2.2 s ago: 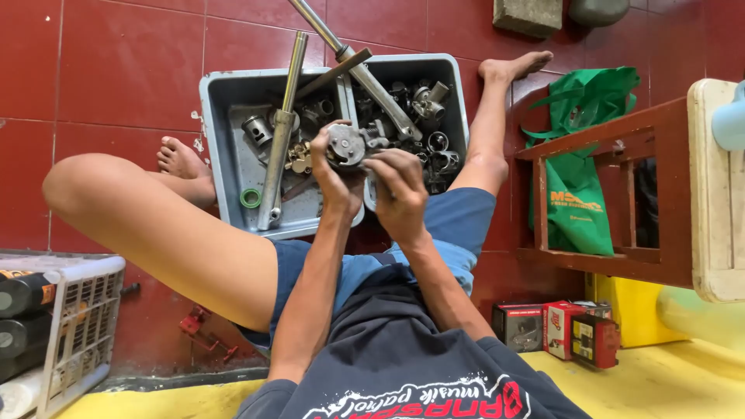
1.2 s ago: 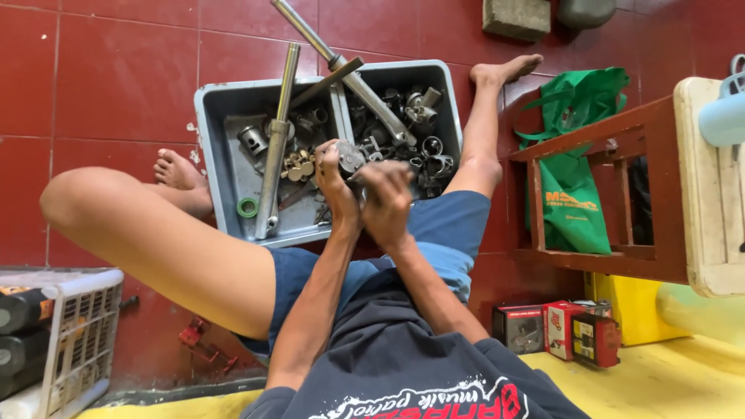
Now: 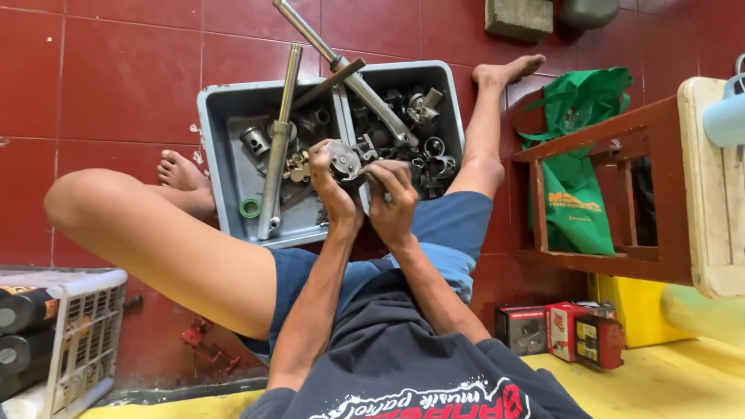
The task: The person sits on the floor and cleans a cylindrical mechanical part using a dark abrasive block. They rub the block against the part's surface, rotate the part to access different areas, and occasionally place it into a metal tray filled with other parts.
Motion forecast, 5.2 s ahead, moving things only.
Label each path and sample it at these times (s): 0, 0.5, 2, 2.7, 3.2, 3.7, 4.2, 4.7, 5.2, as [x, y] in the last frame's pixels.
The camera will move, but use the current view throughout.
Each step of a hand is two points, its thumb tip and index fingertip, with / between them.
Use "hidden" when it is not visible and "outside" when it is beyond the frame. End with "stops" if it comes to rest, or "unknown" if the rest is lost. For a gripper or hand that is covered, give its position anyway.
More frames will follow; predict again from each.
round metal mechanical part: [346, 163] [345, 158] [353, 161] [359, 164] stops
dark abrasive pad: [365, 182] [385, 165] [381, 172] [389, 167] [391, 169] [395, 160] [397, 163] [392, 164] [391, 167]
left hand: [321, 148]/[335, 139] [305, 130]/[344, 134] [348, 147]/[342, 137] [374, 156]/[361, 144] [378, 157]/[364, 143] [382, 160]/[369, 146] [382, 161]/[370, 147] [379, 160]/[369, 146] [375, 159]/[364, 145]
right hand: [369, 169]/[362, 172] [374, 158]/[371, 152] [375, 158]/[370, 158] [386, 156]/[378, 154] [387, 165]/[381, 161] [392, 154]/[385, 149] [392, 155]/[387, 151] [389, 156]/[381, 152] [385, 161]/[380, 159]

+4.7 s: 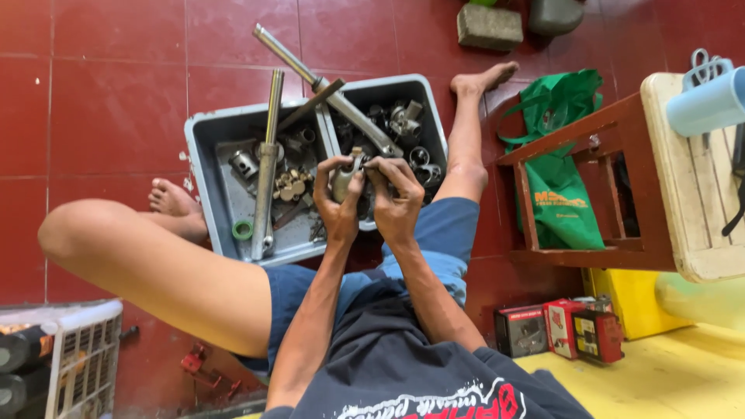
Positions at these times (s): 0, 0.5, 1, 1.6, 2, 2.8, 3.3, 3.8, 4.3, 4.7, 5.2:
dark abrasive pad: [376, 176] [375, 178] [377, 176] [388, 172] [387, 172] [377, 190] [368, 190] [365, 189] [364, 186] [355, 193] [360, 195]
left hand: [364, 173]/[352, 160] [359, 172]/[348, 159] [362, 173]/[350, 160] [370, 176]/[361, 163] [365, 173]/[357, 160] [351, 163]/[345, 154] [332, 152]/[343, 149] [328, 157]/[336, 153] [326, 157]/[333, 152] [330, 157]/[337, 150] [331, 156]/[340, 149]
right hand: [373, 168]/[364, 165] [370, 173]/[364, 171] [373, 170]/[367, 167] [386, 163]/[377, 162] [385, 167]/[377, 165] [375, 180]/[366, 179] [365, 177]/[357, 179] [364, 180]/[356, 180] [360, 180]/[356, 182] [351, 181]/[347, 184] [361, 185]/[355, 188]

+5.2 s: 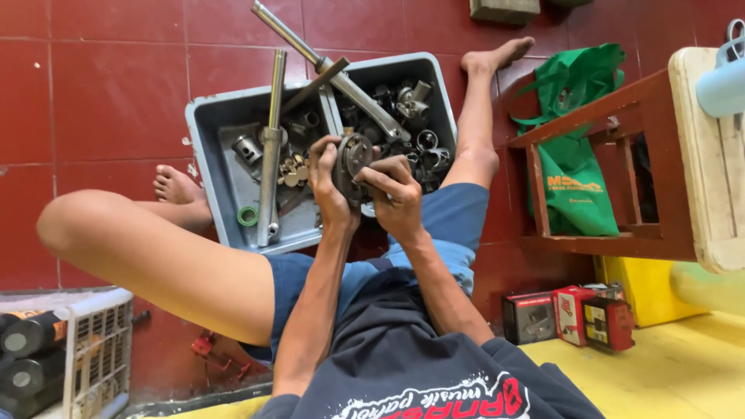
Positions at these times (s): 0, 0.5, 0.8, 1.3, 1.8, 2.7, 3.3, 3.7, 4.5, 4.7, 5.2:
dark abrasive pad: [362, 185] [358, 186] [370, 180] [361, 179] [365, 171] [373, 175] [399, 145] [365, 169] [367, 166] [366, 179] [371, 162]
left hand: [332, 145]/[341, 138] [330, 150]/[340, 142] [332, 150]/[340, 141] [333, 159]/[343, 153] [333, 155]/[342, 148] [339, 153]/[347, 147] [334, 154]/[345, 147] [344, 156]/[348, 148] [337, 154]/[340, 148] [334, 155]/[337, 149] [340, 153]/[343, 147]
right hand: [363, 174]/[357, 178] [360, 171]/[353, 179] [370, 168]/[363, 173] [360, 170]/[354, 174] [361, 176]/[366, 170] [366, 175]/[367, 171] [392, 143]/[389, 143] [355, 173]/[359, 168] [361, 171]/[360, 167] [357, 182]/[356, 176] [365, 163]/[364, 159]

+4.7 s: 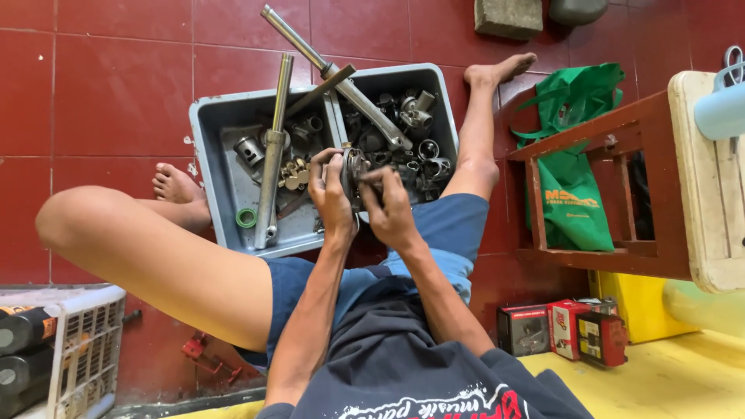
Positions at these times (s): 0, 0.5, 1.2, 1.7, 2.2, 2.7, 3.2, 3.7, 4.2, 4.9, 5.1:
round metal mechanical part: [354, 176] [359, 174] [356, 175] [354, 172] [303, 164] [213, 156] [243, 161] [289, 167] [297, 165] [305, 169] [300, 162]
dark abrasive pad: [370, 183] [376, 166] [428, 158] [371, 177] [336, 171] hidden hidden hidden hidden hidden hidden
wooden-handled paintbrush: [293, 205] [293, 205] [293, 205] [293, 205] hidden hidden hidden [339, 143] [337, 153] [355, 163] [341, 174]
left hand: [340, 157]/[343, 152] [346, 155]/[349, 150] [332, 150]/[341, 146] [330, 150]/[340, 144] [276, 143]/[278, 139] [175, 152]/[187, 139] [206, 154]/[216, 149] [256, 147]/[260, 144] [271, 140]/[274, 138] [278, 146]/[286, 142] [274, 145]/[274, 134]
right hand: [361, 185]/[361, 180] [370, 167]/[369, 162] [439, 147]/[434, 154] [378, 184]/[354, 179] [349, 166]/[327, 169] [305, 207]/[300, 195] [305, 208]/[306, 209] [364, 147]/[363, 142] [328, 145]/[326, 156] [344, 151]/[343, 161] [321, 173]/[317, 173]

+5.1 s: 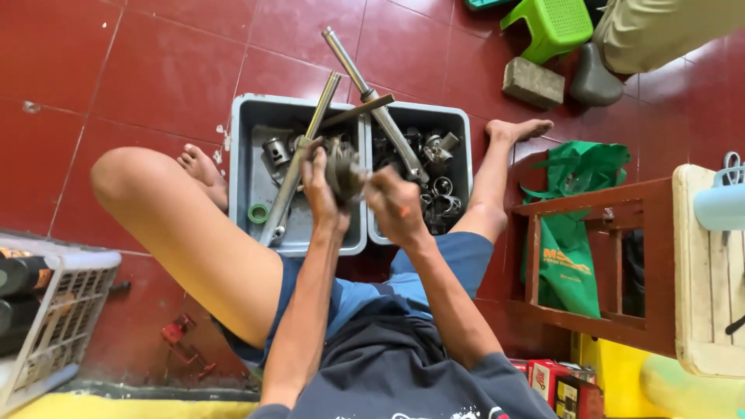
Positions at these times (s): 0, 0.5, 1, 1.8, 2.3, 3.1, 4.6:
round metal mechanical part: [343, 171] [341, 166] [355, 172] [358, 172] [354, 167] [371, 173] [392, 176]
wooden-handled paintbrush: [384, 190] [414, 198] [433, 200] [407, 232] [397, 208] [411, 167] [418, 207]
left hand: [324, 150]/[325, 140] [315, 152]/[328, 144] [354, 171]/[345, 129] [353, 161]/[351, 140] [354, 156]/[342, 146] [394, 190]/[354, 147] [412, 195]/[379, 143]
right hand: [367, 185]/[363, 184] [419, 194]/[412, 194] [426, 191]/[415, 183] [407, 224]/[398, 223] [394, 200]/[391, 193] [399, 163]/[395, 153] [420, 179]/[410, 170]

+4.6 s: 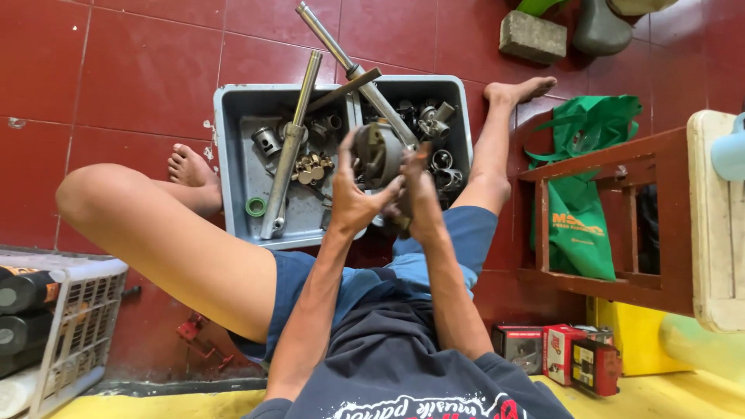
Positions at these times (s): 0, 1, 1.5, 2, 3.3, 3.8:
round metal mechanical part: [378, 156] [389, 161] [385, 165] [369, 159] [330, 169] [280, 183]
wooden-handled paintbrush: [410, 186] [414, 187] [414, 189] [414, 208] [389, 187] [315, 197]
left hand: [400, 175]/[361, 122] [404, 172]/[396, 171] [392, 180]/[378, 174] [338, 126]/[358, 135] [340, 144]/[318, 143] [261, 154]/[269, 167]
right hand: [407, 156]/[398, 148] [391, 171]/[387, 156] [391, 173]/[378, 185] [396, 183]/[385, 189] [374, 177]/[375, 183] [314, 204]/[317, 205]

